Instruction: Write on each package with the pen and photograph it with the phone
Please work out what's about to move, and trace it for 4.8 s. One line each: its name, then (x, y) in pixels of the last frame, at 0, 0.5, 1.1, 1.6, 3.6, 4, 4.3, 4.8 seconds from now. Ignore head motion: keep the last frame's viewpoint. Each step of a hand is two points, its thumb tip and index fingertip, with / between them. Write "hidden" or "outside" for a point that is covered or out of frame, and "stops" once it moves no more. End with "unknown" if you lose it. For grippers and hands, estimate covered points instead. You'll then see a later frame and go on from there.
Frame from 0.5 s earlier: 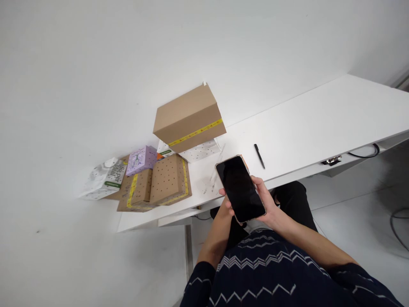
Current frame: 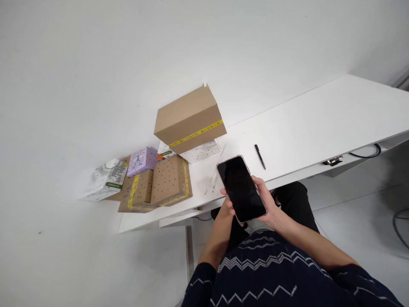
smartphone with picture case: (242, 188) (257, 175) (286, 144) (290, 147) stops
small orange box: (235, 167) (235, 167) (235, 167) (236, 167) hidden (255, 113) stops
large plain cardboard box with yellow tape: (190, 120) (190, 120) (190, 120) (190, 120) hidden (221, 152) (225, 161) (224, 162)
right hand: (248, 176)/(223, 187) (263, 165)/(244, 167) (280, 147)/(283, 140) (250, 171)/(247, 149) unknown

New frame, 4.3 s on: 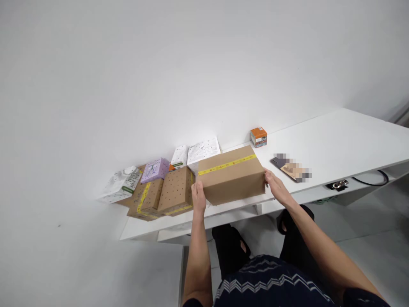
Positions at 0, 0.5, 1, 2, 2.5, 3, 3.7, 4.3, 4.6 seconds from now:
black pen: (261, 169) (261, 169) (261, 169) (261, 169) (261, 169) (261, 169) (263, 170) (282, 170) (274, 171)
left hand: (198, 182)/(201, 178) (215, 198)/(210, 193) (208, 195)/(208, 192) (220, 205)/(197, 190) (218, 207)/(201, 195) (218, 205)/(202, 194) (218, 206)/(202, 193) (195, 196)/(197, 189) (203, 189)/(205, 186)
right hand: (267, 172)/(258, 166) (261, 190)/(261, 176) (264, 186)/(263, 172) (263, 196)/(263, 182) (264, 193)/(262, 186) (263, 192)/(262, 186) (263, 175)/(266, 174) (273, 172)/(272, 174) (263, 169)/(260, 173)

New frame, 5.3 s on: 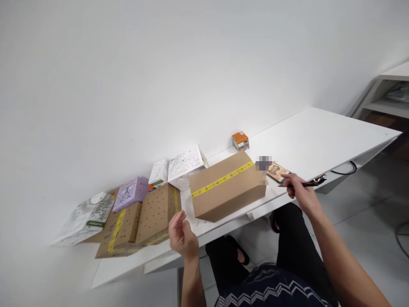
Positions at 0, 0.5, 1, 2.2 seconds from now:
black pen: (305, 184) (308, 181) (254, 166) (250, 165)
left hand: (185, 219)/(180, 213) (222, 183)/(220, 176) (223, 184)/(221, 178) (227, 177)/(216, 162)
right hand: (291, 173)/(280, 175) (294, 166)/(283, 173) (246, 168)/(240, 161) (245, 169)/(239, 161)

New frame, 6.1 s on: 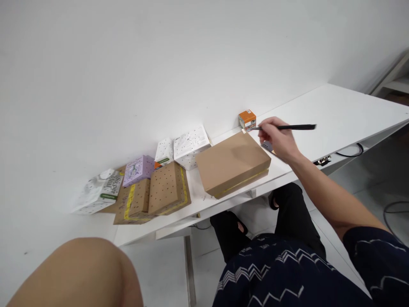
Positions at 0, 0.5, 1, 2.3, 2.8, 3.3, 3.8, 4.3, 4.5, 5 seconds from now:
smartphone with picture case: (269, 147) (269, 147) (269, 147) (269, 147) (269, 147) (269, 147) (269, 147) (279, 143) (279, 144) (284, 143)
black pen: (286, 127) (234, 135) (235, 136) (228, 137) (228, 137) (266, 119) (265, 148) (265, 167) stops
right hand: (261, 125)/(260, 130) (222, 142)/(224, 145) (225, 141)/(223, 141) (221, 145)/(222, 147) (222, 144)/(223, 146) (250, 116)/(246, 117) (258, 158)/(253, 157) (271, 152)/(275, 140) (273, 153)/(279, 142) (278, 150)/(283, 138)

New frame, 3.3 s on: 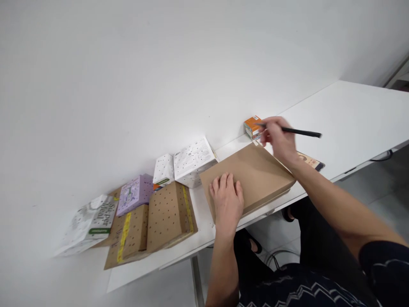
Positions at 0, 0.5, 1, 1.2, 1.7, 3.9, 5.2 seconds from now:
smartphone with picture case: (307, 161) (307, 161) (304, 155) (302, 155) (309, 155) (268, 192) (300, 158)
black pen: (291, 130) (289, 160) (287, 180) stops
left hand: (237, 183)/(234, 174) (237, 181)/(233, 174) (240, 180)/(236, 173) (239, 180)/(232, 173) (239, 180)/(234, 173) (238, 188)/(242, 184) (239, 182)/(235, 175)
right hand: (269, 127)/(263, 128) (275, 172)/(268, 170) (290, 163)/(293, 149) (293, 164)/(297, 150) (299, 161)/(303, 147) (265, 173)/(245, 180) (293, 163)/(298, 154)

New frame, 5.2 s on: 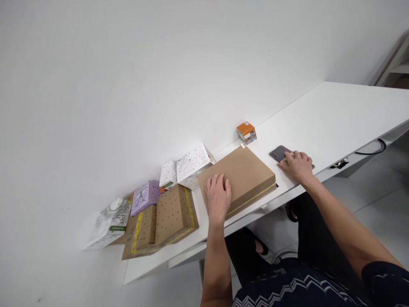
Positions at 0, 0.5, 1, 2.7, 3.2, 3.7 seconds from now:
large plain cardboard box with yellow tape: (237, 182) (237, 182) (237, 182) (287, 113) stops
large white dotted box: (194, 165) (194, 165) (194, 165) (198, 166) (205, 169) (227, 189)
left hand: (226, 181)/(225, 175) (226, 181)/(225, 175) (223, 181)/(223, 175) (183, 177)/(180, 179) (194, 182)/(193, 182) (207, 205)/(211, 199)
right hand: (280, 163)/(285, 154) (267, 167)/(266, 158) (259, 173)/(259, 164) (298, 129)/(295, 128) (224, 166)/(224, 164) (262, 179)/(253, 176)

